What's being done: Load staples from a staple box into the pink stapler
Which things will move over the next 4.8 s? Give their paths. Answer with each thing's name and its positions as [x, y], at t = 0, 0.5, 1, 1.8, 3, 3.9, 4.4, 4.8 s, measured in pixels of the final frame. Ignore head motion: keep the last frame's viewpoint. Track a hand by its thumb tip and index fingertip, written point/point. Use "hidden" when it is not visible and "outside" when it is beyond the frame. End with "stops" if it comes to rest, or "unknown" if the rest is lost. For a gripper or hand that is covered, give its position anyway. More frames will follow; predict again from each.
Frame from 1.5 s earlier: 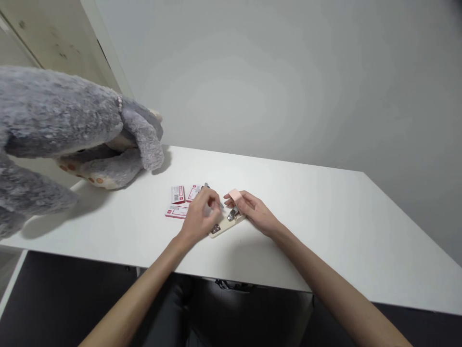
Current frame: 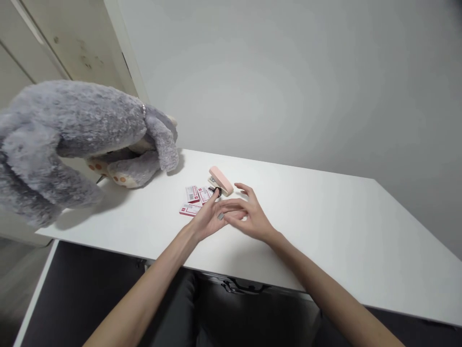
red and white staple box: [190, 209] [190, 209] [205, 222] [224, 204] [227, 215] [225, 214] [197, 209] [194, 210]
small strip of staples: [221, 216] [231, 204] hidden hidden [231, 200] hidden hidden hidden
left hand: [221, 188]/[238, 201] [230, 205]/[237, 207] [203, 232]/[206, 216] [229, 209]/[215, 194] [228, 203]/[234, 215] [225, 203]/[227, 206] [205, 206]/[203, 202] [175, 190]/[174, 187]
right hand: [228, 215]/[225, 206] [233, 206]/[231, 205] [236, 201]/[235, 200] [236, 208]/[229, 209] [232, 205]/[232, 203] [232, 204]/[223, 204] [235, 199]/[231, 196] [237, 201]/[234, 200]

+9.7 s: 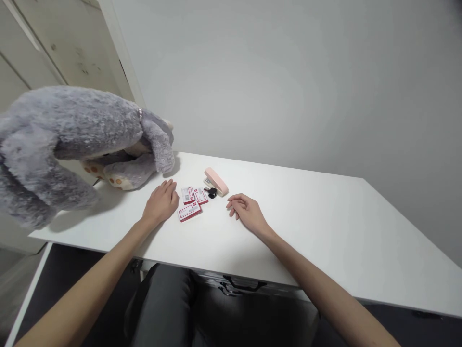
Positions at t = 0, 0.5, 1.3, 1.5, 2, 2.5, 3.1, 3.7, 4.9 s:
pink stapler: [217, 181] [217, 181] [242, 192] [239, 200] [241, 200] [251, 203] [251, 203] [253, 204] [256, 206]
left hand: [175, 193]/[176, 184] [175, 194]/[175, 185] [173, 192]/[176, 183] [185, 192]/[189, 187] [232, 202]/[234, 203] [245, 206]/[242, 211] [244, 208]/[241, 212] [248, 208]/[242, 215] [252, 216]/[249, 207]
right hand: [232, 203]/[229, 203] [227, 192]/[229, 186] [253, 196]/[251, 193] [251, 204]/[248, 199] [251, 204]/[246, 198] [247, 208]/[247, 202] [247, 209]/[246, 203] [249, 207]/[247, 203] [267, 192]/[259, 194]

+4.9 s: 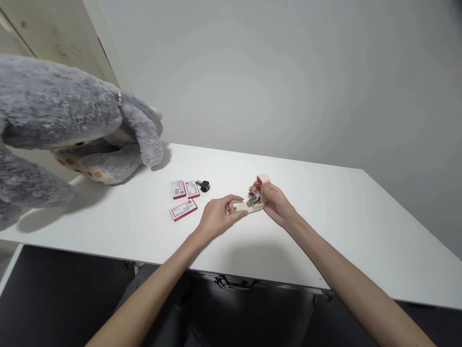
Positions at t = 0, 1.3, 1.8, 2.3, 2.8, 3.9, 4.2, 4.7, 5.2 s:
red and white staple box: [183, 209] [183, 209] [183, 209] [183, 209] [181, 210] [242, 217] [245, 223] [244, 227] [250, 224]
left hand: [247, 212]/[243, 202] [241, 211]/[238, 197] [235, 216]/[228, 188] [197, 221]/[194, 208] [181, 219]/[172, 206] [238, 227]/[233, 211] [241, 232]/[236, 216] [242, 236]/[239, 220] [238, 229]/[239, 216]
right hand: [262, 185]/[254, 188] [284, 182]/[282, 186] [297, 196]/[296, 193] [267, 226]/[264, 225] [270, 230]/[269, 227] [265, 229]/[263, 228] [264, 228]/[260, 225] [262, 230]/[255, 225] [265, 228]/[262, 224]

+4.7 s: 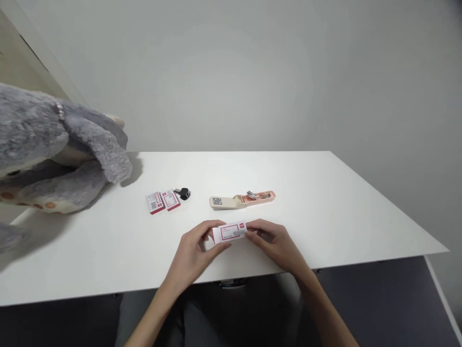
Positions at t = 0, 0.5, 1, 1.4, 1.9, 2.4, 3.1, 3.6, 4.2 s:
red and white staple box: [230, 232] [235, 228] [235, 230] [242, 224] [238, 232] [237, 231] [237, 235] [212, 223] [166, 220]
small strip of staples: hidden hidden [226, 237] [229, 247] stops
left hand: [229, 242]/[224, 226] [223, 237]/[223, 222] [221, 237]/[226, 226] [223, 237]/[226, 226] [223, 238]/[223, 238] [221, 236]/[223, 237] [228, 243]/[226, 243] [201, 230]/[202, 230] [158, 224]/[152, 218]
right hand: [247, 232]/[240, 229] [249, 229]/[247, 225] [252, 230]/[250, 230] [254, 224]/[253, 221] [250, 231]/[252, 219] [250, 231]/[251, 221] [248, 234]/[247, 225] [248, 234]/[247, 222] [244, 239]/[242, 230]

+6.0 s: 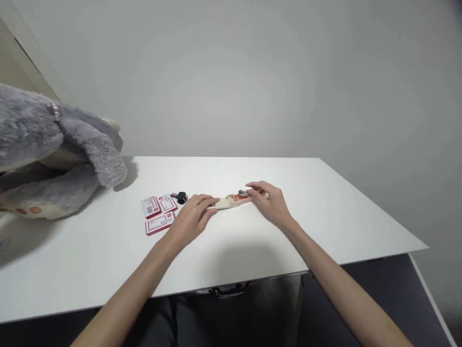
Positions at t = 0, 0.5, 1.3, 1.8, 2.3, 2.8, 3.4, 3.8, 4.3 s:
pink stapler: [234, 200] [233, 200] [233, 201] [234, 200] [238, 203] [234, 209] [235, 206] [236, 208] [239, 211]
red and white staple box: [160, 224] [160, 224] [160, 224] [160, 224] [160, 224] [160, 224] [160, 224] [165, 224] [204, 223]
left hand: [215, 209]/[220, 200] [213, 207]/[219, 200] [213, 208]/[219, 200] [215, 210]/[220, 203] [221, 217]/[221, 198] [227, 223]/[224, 199] [218, 216]/[219, 200] [172, 238]/[168, 220] [207, 249]/[211, 229]
right hand: [250, 190]/[246, 188] [248, 194]/[242, 194] [245, 196]/[242, 191] [258, 181]/[256, 178] [246, 194]/[242, 186] [235, 211]/[229, 199] [234, 212]/[229, 195] [240, 201]/[238, 200] [240, 204]/[238, 196]

